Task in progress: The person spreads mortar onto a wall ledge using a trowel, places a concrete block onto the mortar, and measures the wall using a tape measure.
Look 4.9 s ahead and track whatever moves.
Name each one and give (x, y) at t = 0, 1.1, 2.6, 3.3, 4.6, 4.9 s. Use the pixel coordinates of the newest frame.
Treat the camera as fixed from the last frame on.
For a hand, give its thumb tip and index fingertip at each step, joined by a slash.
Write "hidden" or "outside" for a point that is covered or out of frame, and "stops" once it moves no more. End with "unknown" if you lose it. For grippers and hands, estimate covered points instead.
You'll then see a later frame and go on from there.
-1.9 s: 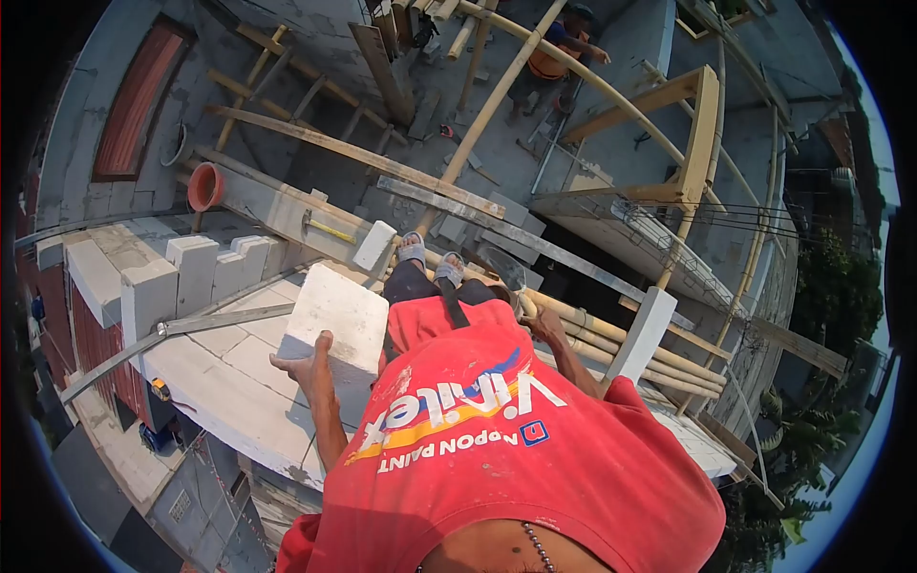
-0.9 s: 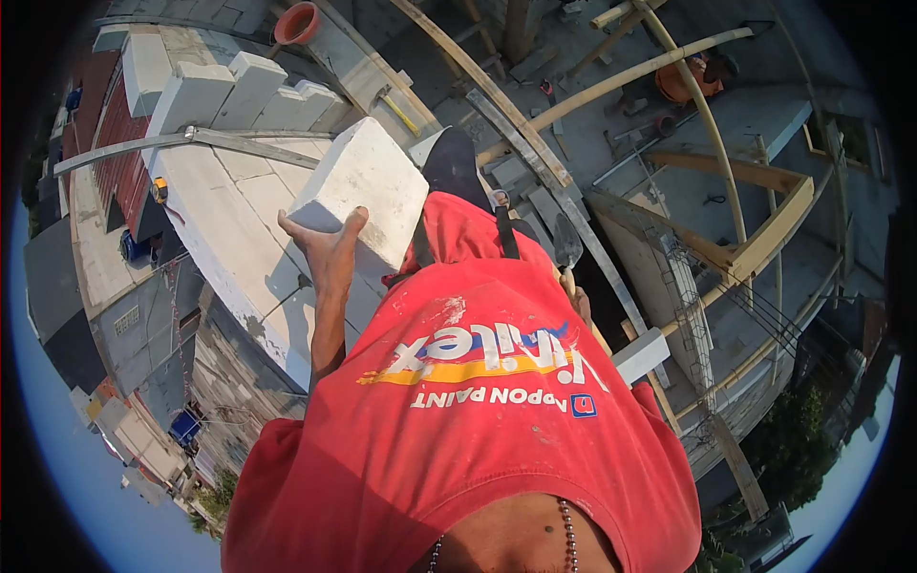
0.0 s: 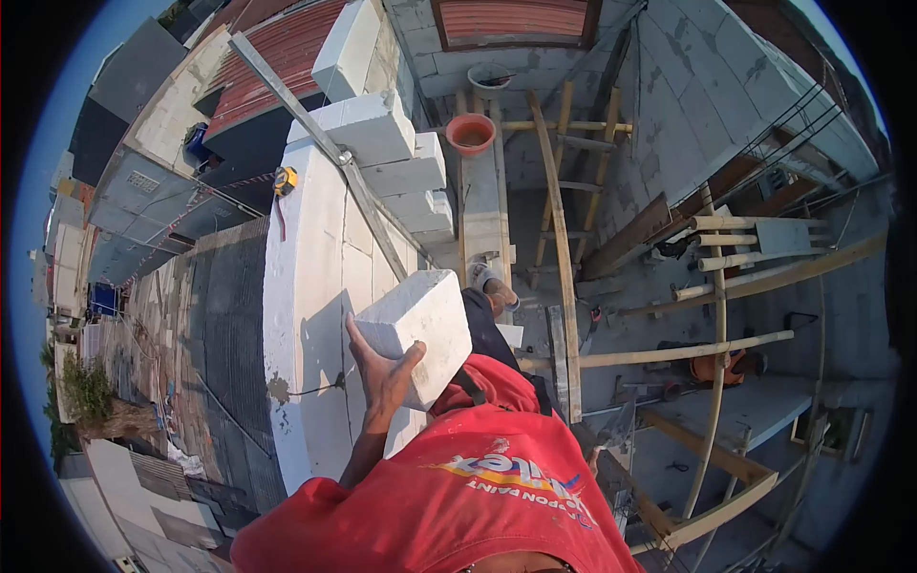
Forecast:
white concrete block: (415, 335) (441, 91) (398, 43) (421, 9) (294, 60) (299, 67)
metal trowel with wooden handle: (592, 447) (551, 110) (393, 9) outside (493, 0) (491, 1)
left hand: (419, 350)/(346, 319) (428, 87)/(389, 97) (332, 12)/(350, 50) outside/(400, 20) (294, 56)/(259, 64) (303, 63)/(267, 72)
right hand: (579, 443)/(583, 449) (536, 130)/(536, 141) (415, 13)/(402, 29) outside (487, 9)/(495, 22) (486, 11)/(495, 23)

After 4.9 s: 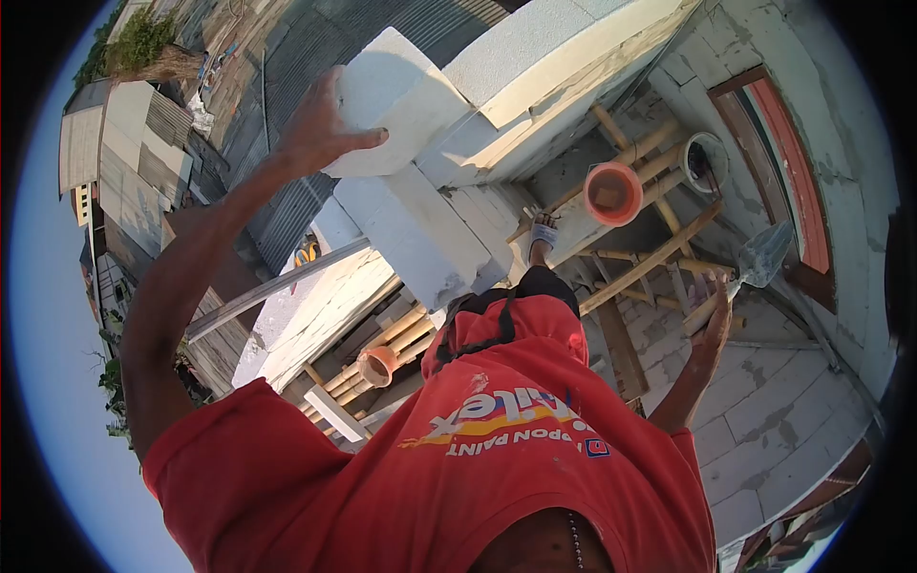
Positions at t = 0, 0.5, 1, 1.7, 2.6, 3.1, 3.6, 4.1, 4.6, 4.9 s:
white concrete block: (393, 106) (420, 123) (428, 127) (437, 125) (438, 131) (428, 138) stops
metal trowel with wooden handle: (755, 266) (735, 277) (734, 280) (718, 247) (697, 181) (573, 64) (479, 70) (454, 255) (405, 263) (416, 252)
left hand: (382, 139)/(337, 71) (409, 148)/(374, 88) (426, 153)/(388, 100) (427, 159)/(392, 104) (422, 167)/(394, 108) (410, 97)/(402, 88) (431, 286)/(410, 260) (440, 299)/(431, 293) (440, 304)/(426, 287) (427, 341)/(433, 323)
right hand: (725, 279)/(719, 271) (708, 290)/(702, 286) (708, 292)/(703, 290) (693, 266)/(691, 265) (669, 213)/(667, 214) (555, 141)/(575, 131) (481, 151)/(500, 146) (466, 284)/(452, 261) (421, 304)/(415, 277) (426, 299)/(419, 272)

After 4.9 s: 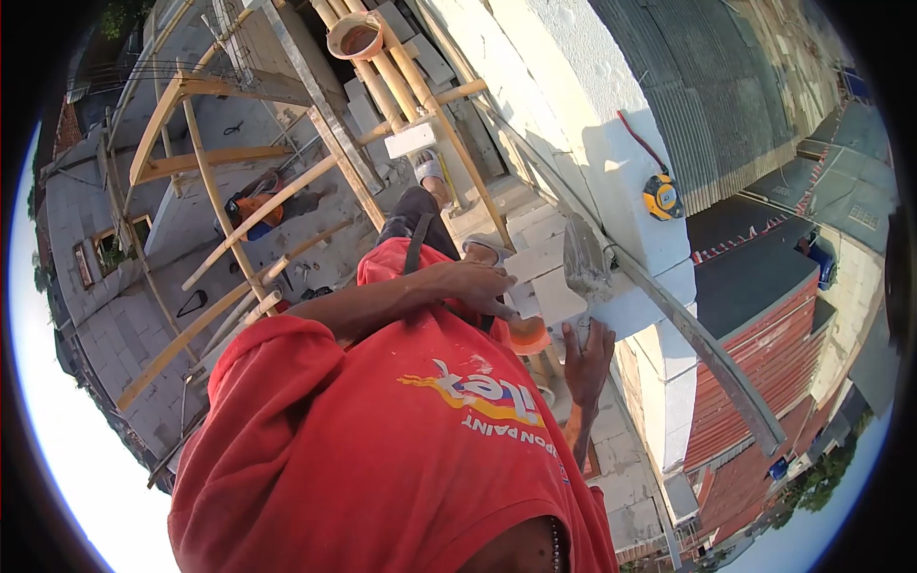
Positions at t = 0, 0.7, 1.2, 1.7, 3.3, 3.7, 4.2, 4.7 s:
metal trowel with wooden handle: (585, 272) (367, 103) (354, 50) (359, 42) (295, 153) (289, 134) (289, 134) hidden
pale orange mortar bucket: (355, 37) (355, 37) (355, 37) (362, 39) (298, 148) (281, 125) stops
left hand: (518, 321)/(510, 282) (378, 99)/(381, 112) (360, 46)/(360, 50) (350, 40)/(345, 53) (267, 145)/(270, 146) (265, 139)/(262, 146) (397, 188)/(394, 192) (376, 220)/(381, 223)
right hand: (564, 331)/(588, 323) outside outside outside/(628, 14) (570, 15)/outside outside outside outside

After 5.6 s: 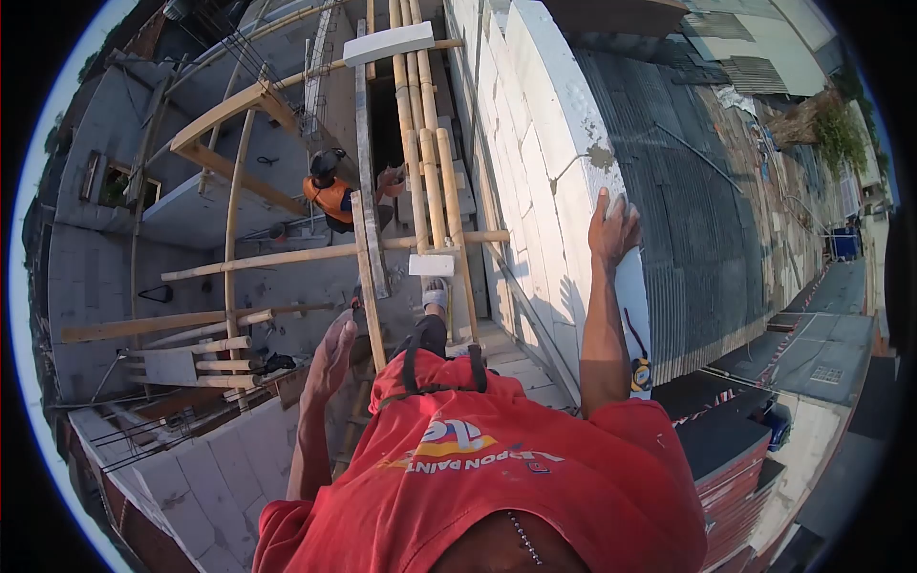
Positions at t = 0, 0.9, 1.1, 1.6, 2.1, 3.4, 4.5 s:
right hand: (602, 196)/(622, 196) (601, 195)/(622, 195) (600, 198)/(620, 199) (602, 199)/(622, 199) (603, 202)/(622, 202) (602, 202)/(622, 199) (631, 379)/(651, 374)

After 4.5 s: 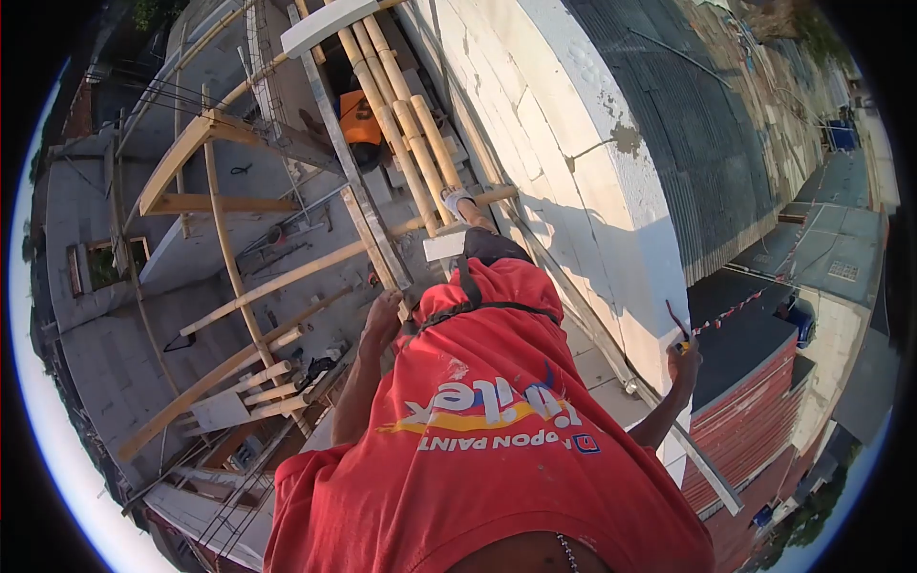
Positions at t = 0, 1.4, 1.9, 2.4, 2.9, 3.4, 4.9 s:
yellow and black tape measure: (683, 348) (591, 52) (592, 56) (579, 33) (420, 2) (430, 4) (435, 27)
left hand: (398, 294)/(399, 295) (320, 195)/(322, 202) (331, 139)/(331, 148) (347, 85)/(350, 94) outside outside/(437, 1) outside
right hand: (673, 350)/(690, 340) (583, 61)/(606, 44) (579, 59)/(601, 50) (563, 39)/(589, 24) (412, 12)/outside (423, 3)/outside (445, 54)/(443, 61)

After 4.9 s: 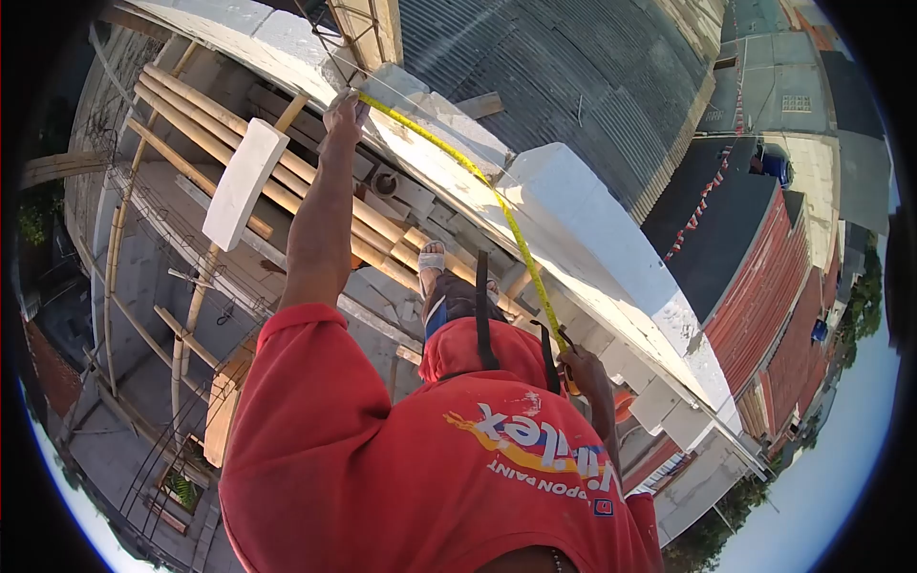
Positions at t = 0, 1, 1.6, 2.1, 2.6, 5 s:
yellow and black tape measure: (570, 375) (551, 372) (549, 376) (550, 375) (551, 372) hidden
right hand: (564, 361)/(561, 361) (553, 353)/(546, 363) (553, 358)/(548, 367) (553, 359)/(548, 366) (549, 372)/(547, 365) unknown

